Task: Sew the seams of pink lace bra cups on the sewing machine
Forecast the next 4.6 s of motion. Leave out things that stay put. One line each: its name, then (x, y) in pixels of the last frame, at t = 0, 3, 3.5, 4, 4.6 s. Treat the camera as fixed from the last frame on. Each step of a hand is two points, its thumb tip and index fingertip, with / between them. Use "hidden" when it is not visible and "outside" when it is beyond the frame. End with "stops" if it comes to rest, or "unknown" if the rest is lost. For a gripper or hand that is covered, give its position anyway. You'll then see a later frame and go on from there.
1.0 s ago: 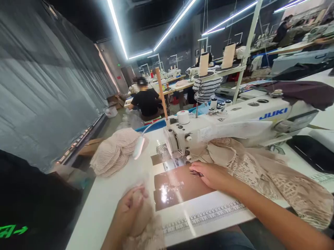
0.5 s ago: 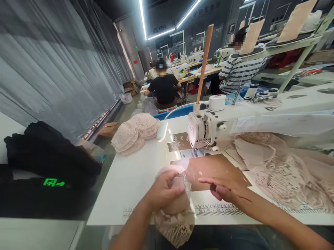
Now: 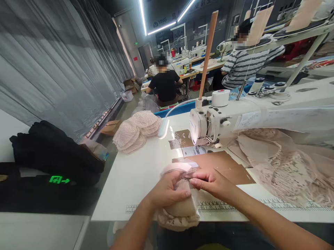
pink lace bra cup: (178, 198) hidden hidden (133, 175) (133, 175)
pink lace bra cup: hidden hidden hidden (244, 237) (223, 220)

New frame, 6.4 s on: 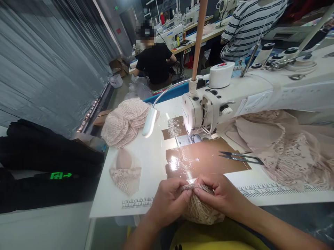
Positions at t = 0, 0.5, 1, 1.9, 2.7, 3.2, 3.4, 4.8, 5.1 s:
pink lace bra cup: (126, 172) (126, 172) (126, 172) (126, 172) (126, 172) (126, 172) (126, 172) (152, 167) (131, 170)
pink lace bra cup: (201, 205) (203, 202) (198, 197) (181, 158) (178, 149) (178, 146) (177, 146) hidden (217, 180)
left hand: (190, 191)/(191, 194) (197, 190)/(192, 188) (190, 174)/(184, 178) (196, 153)/(199, 156) (192, 145)/(195, 143) (189, 144)/(191, 138) (189, 146)/(190, 137) (155, 176)/(155, 166) (170, 200)/(162, 166)
right hand: (194, 188)/(201, 196) (195, 181)/(202, 189) (197, 172)/(202, 177) (206, 152)/(198, 154) (207, 148)/(194, 144) stops

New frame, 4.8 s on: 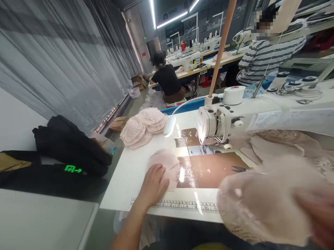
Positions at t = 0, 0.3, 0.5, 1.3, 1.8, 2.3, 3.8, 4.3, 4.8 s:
pink lace bra cup: (164, 169) (145, 167) stops
pink lace bra cup: hidden (229, 186) (207, 211) (211, 212) (208, 211) (208, 208) (167, 157) (191, 159) (194, 160)
left hand: (166, 178)/(166, 169) (180, 200)/(175, 167) (191, 205)/(198, 193) (201, 217)/(207, 193) (182, 190)/(188, 185) (206, 195)/(196, 191) (167, 145)/(166, 151) (207, 165)/(206, 169) (207, 157)/(210, 156)

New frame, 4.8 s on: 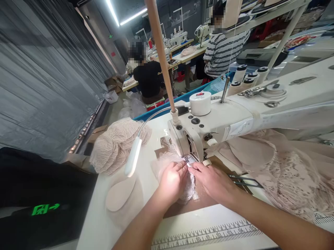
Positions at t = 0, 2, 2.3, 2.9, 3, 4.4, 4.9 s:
pink lace bra cup: (176, 178) (189, 209) (195, 211) (191, 201) (186, 196) (173, 187) (173, 186)
left hand: (189, 172)/(192, 169) (167, 166)/(157, 169) (185, 187)/(189, 183) (185, 183)/(188, 166) (182, 180)/(187, 164) (188, 197)/(197, 191) (189, 196)/(197, 190)
right hand: (203, 173)/(191, 172) (204, 179)/(199, 187) (205, 177)/(205, 186) (203, 172)/(193, 172) (202, 172)/(192, 171) (218, 201)/(200, 197) (210, 194)/(203, 196)

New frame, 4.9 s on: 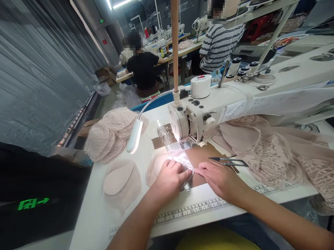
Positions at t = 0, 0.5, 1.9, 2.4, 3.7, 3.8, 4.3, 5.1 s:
pink lace bra cup: (170, 169) (169, 169) (164, 153) (162, 153) (172, 169) (172, 168) (172, 163) (171, 159)
left hand: (184, 177)/(192, 171) (179, 177)/(188, 163) (177, 158)/(185, 152) (176, 153)/(183, 148) (182, 159)/(185, 152) (182, 159)/(185, 151) (180, 160)/(183, 154) (181, 158)/(187, 151)
right hand: (204, 173)/(197, 176) (206, 171)/(196, 174) (196, 156)/(187, 156) (195, 154)/(185, 154) (197, 157)/(186, 154) (197, 157)/(186, 154) (195, 165)/(191, 169) (195, 157)/(186, 156)

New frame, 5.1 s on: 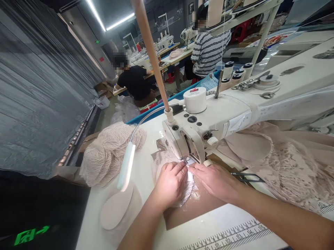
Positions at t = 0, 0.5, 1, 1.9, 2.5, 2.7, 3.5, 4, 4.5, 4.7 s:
pink lace bra cup: (174, 178) (171, 175) (169, 174) (169, 173) (167, 173) (167, 172) (166, 172) (167, 173) (167, 170) (166, 170)
left hand: (185, 177)/(191, 168) (183, 173)/(187, 164) (185, 180)/(189, 173) (188, 183)/(191, 174) (187, 183)/(191, 172) (187, 181)/(188, 168) (184, 179)/(188, 182) (186, 184)/(190, 180) (182, 182)/(189, 179) (181, 181)/(188, 177)
right hand: (201, 174)/(191, 173) (199, 172)/(190, 172) (199, 176)/(192, 178) (201, 175)/(190, 174) (203, 179)/(195, 182) (202, 176)/(191, 174) (193, 176)/(193, 179) (200, 171)/(191, 172) (201, 175)/(191, 175) (201, 174)/(189, 170)

